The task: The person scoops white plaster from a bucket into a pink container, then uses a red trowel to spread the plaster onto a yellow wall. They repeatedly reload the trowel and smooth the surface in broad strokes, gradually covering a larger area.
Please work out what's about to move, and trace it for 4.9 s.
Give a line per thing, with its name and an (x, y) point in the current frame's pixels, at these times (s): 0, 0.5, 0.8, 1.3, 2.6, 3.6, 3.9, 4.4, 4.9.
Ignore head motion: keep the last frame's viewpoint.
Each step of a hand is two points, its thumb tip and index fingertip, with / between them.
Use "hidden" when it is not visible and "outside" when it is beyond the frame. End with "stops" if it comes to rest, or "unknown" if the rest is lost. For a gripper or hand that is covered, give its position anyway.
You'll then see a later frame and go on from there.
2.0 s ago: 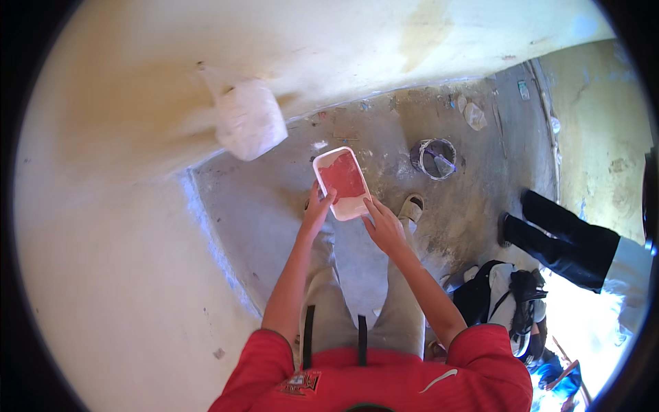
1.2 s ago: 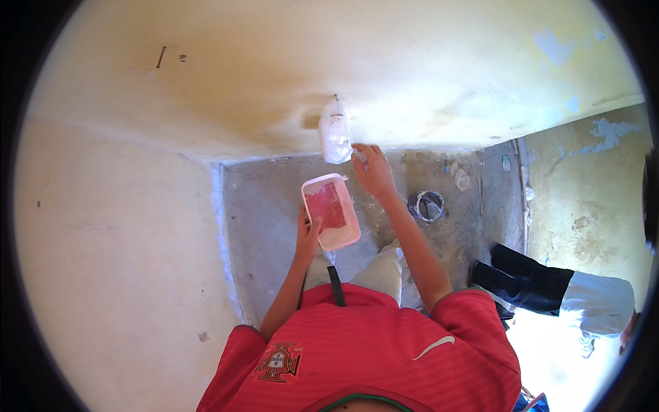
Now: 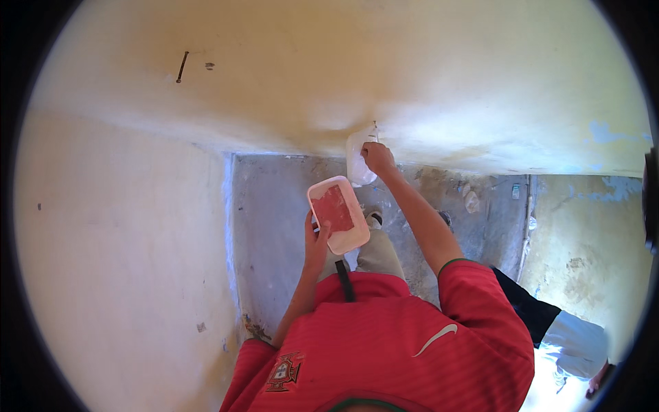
pink plastic container: (339, 214) (324, 207) (327, 200) (329, 184) (340, 176) (332, 171) (325, 168) (318, 177) (319, 179)
red flat scraper: (333, 209) (319, 202) (321, 195) (324, 179) (332, 165) (322, 167) (315, 164) (309, 173) (309, 174)
powder-coated clear plastic cup: hidden hidden hidden (371, 163) (344, 187) (369, 152) (376, 138) (369, 134) hidden
left hand: (326, 222)/(312, 211) (310, 213)/(299, 201) (313, 205)/(302, 194) (315, 188)/(305, 178) (321, 173)/(322, 162) (312, 174)/(316, 165) (304, 170)/(310, 163) (298, 178)/(303, 170) (299, 180)/(303, 171)
right hand: (362, 152)/(364, 152) (368, 147)/(367, 145) (368, 156)/(368, 153) (370, 175)/(371, 173) (352, 162)/(349, 169) (384, 138)/(376, 142) (391, 127)/(389, 126) (378, 128)/(377, 127) (368, 140)/(370, 140)

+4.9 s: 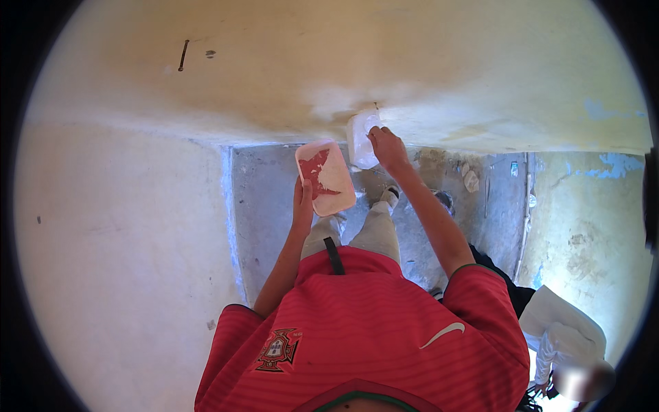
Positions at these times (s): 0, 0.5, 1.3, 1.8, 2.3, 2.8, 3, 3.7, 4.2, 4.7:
pink plastic container: (325, 178) (326, 180) (326, 182) (325, 184) (330, 179) (334, 167) (334, 162) (348, 159) stops
red flat scraper: (315, 174) (315, 175) (316, 179) (315, 181) (321, 176) (325, 164) (325, 159) (335, 153) (336, 156) (331, 160)
powder-coated clear plastic cup: hidden hidden hidden hidden (372, 142) (375, 139) (383, 133) (354, 171) (353, 170) (357, 159)
left hand: (306, 180)/(309, 171) (307, 182)/(311, 174) (308, 186)/(309, 178) (306, 188)/(309, 179) (311, 181)/(313, 173) (316, 168)/(316, 158) (316, 164)/(316, 154) (323, 157)/(329, 145) (325, 162)/(331, 151) (321, 163)/(329, 154)
right hand: (371, 135)/(373, 135) (366, 142)/(366, 141) (370, 131)/(371, 130) (369, 128)/(370, 126) (371, 150)/(374, 149) (374, 154)/(376, 153) (381, 149)/(383, 145) (359, 148)/(355, 147) (359, 142)/(355, 150) (361, 140)/(356, 145)

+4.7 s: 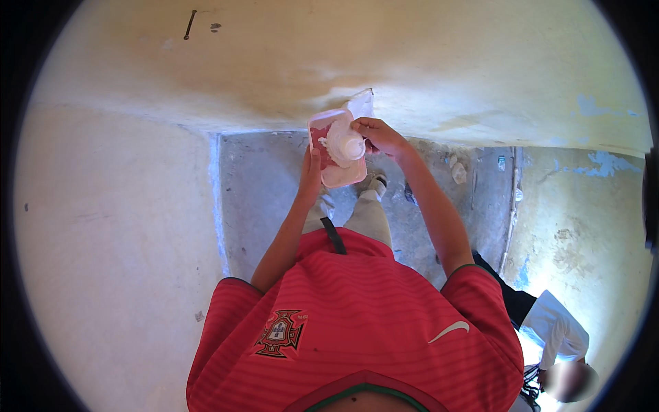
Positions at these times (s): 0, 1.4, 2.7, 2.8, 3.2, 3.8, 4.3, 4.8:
pink plastic container: (338, 148) (333, 149) (368, 162) (366, 162) (361, 164) (395, 174) (415, 197) (413, 208)
red flat scraper: (323, 145) (321, 141) (389, 145) (383, 146) (371, 158) (412, 180) (436, 202) (427, 208)
powder-coated clear plastic cup: (350, 145) hidden hidden hidden hidden (383, 132) hidden hidden
left hand: (315, 148)/(321, 140) (308, 145)/(314, 134) (363, 177)/(343, 162) (362, 178)/(340, 162) (352, 181)/(336, 160) (383, 186)/(373, 164) (401, 203)/(397, 190) (400, 210)/(395, 202)
right hand: (354, 126)/(349, 131) (339, 132)/(334, 120) (398, 150)/(397, 137) (392, 153)/(391, 142) (383, 158)/(383, 147) (417, 173)/(419, 164) (450, 197)/(448, 191) (440, 202)/(436, 199)

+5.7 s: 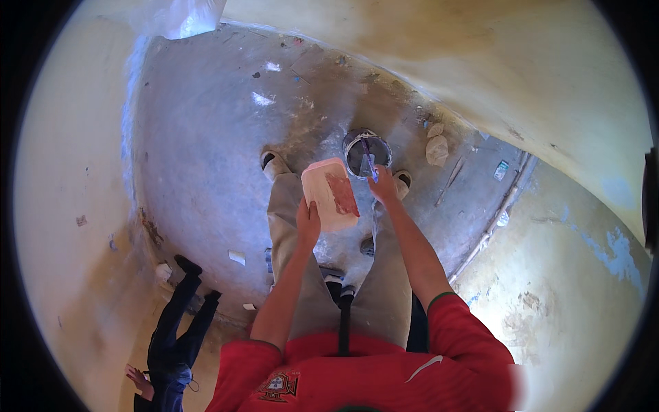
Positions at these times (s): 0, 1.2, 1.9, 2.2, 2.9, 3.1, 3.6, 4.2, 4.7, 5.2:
pink plastic container: (329, 195) (321, 188) (308, 181) (303, 181) (300, 185) (298, 182) (305, 157) (321, 140) (323, 141) (323, 145)
red flat scraper: (342, 194) (332, 188) (319, 181) (314, 180) (311, 183) (310, 180) (317, 153) (333, 139) (336, 141) (336, 144)
clear plastic cup: (368, 164) (368, 164) (368, 164) (339, 129) (341, 128) (337, 129) (345, 125) (344, 115) stops
left hand: (311, 202)/(311, 193) (302, 195)/(300, 185) (291, 189)/(289, 180) (287, 190)/(287, 181) (284, 194)/(285, 185) (283, 192)/(283, 183) (290, 173)/(286, 161) (304, 157)/(298, 143) (307, 159)/(302, 142) (308, 162)/(301, 145)
right hand: (369, 177)/(375, 166) (347, 147)/(347, 139) (353, 135)/(363, 120) (335, 147)/(339, 136) (340, 131)/(342, 129) (345, 129)/(347, 126) (359, 133)/(362, 130) (363, 137)/(369, 130) (360, 143)/(365, 135) (360, 146)/(365, 140)

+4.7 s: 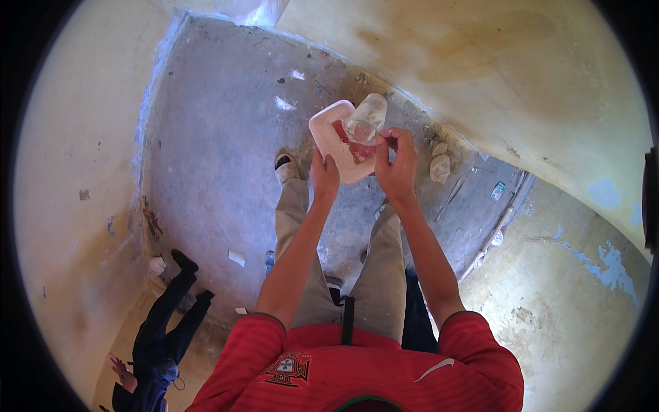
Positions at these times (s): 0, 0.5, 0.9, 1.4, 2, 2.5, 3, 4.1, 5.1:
pink plastic container: (343, 142) (343, 146) (343, 146) (344, 145) (338, 146) (315, 151) (312, 153) (333, 139) (317, 149)
red flat scraper: (354, 143) (354, 146) (354, 146) (355, 145) (349, 141) (327, 146) (324, 149) (341, 135) (328, 142)
clear plastic cup: (367, 118) (368, 119) (368, 119) (368, 119) (381, 112) (365, 131) (375, 132) (369, 122) (365, 128)
left hand: (327, 156)/(323, 141) (327, 159)/(322, 144) (329, 159)/(324, 144) (329, 158)/(324, 142) (320, 159)/(315, 146) (301, 164)/(300, 153) (300, 166)/(298, 155) (319, 153)/(313, 140) (306, 166)/(301, 150)
right hand: (381, 140)/(386, 133) (381, 142)/(386, 137) (381, 145)/(385, 138) (380, 144)/(384, 139) (392, 124)/(395, 122) (371, 134)/(375, 133) (370, 138)/(374, 137) (368, 149)/(376, 147) (372, 133)/(375, 133)

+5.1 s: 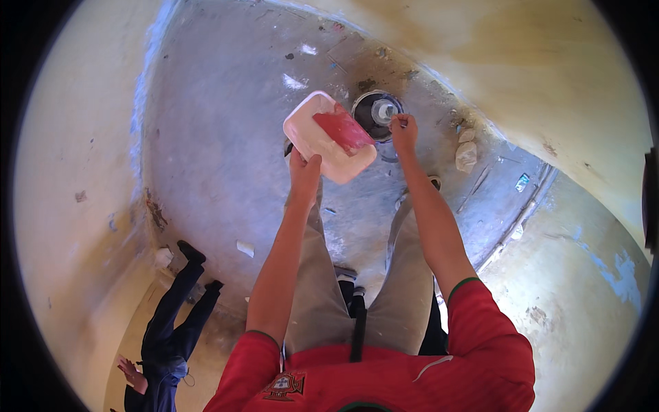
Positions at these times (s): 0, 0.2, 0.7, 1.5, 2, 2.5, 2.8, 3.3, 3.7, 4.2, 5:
pink plastic container: (329, 137) (325, 143) (275, 137) (138, 171) (88, 202) (95, 224) (63, 147) hidden hidden hidden hidden
red flat scraper: (343, 129) (340, 135) (255, 148) (76, 209) hidden hidden hidden hidden hidden hidden hidden
left hand: (316, 157)/(311, 139) (311, 166)/(306, 141) (259, 178)/(252, 130) (107, 224)/(144, 145) (52, 248)/(109, 157) (54, 275)/(114, 160) (37, 228)/(99, 134) unknown
right hand: (393, 117)/(396, 117) (384, 116)/(387, 117) (286, 157)/(302, 131) (97, 271)/(117, 233) unknown

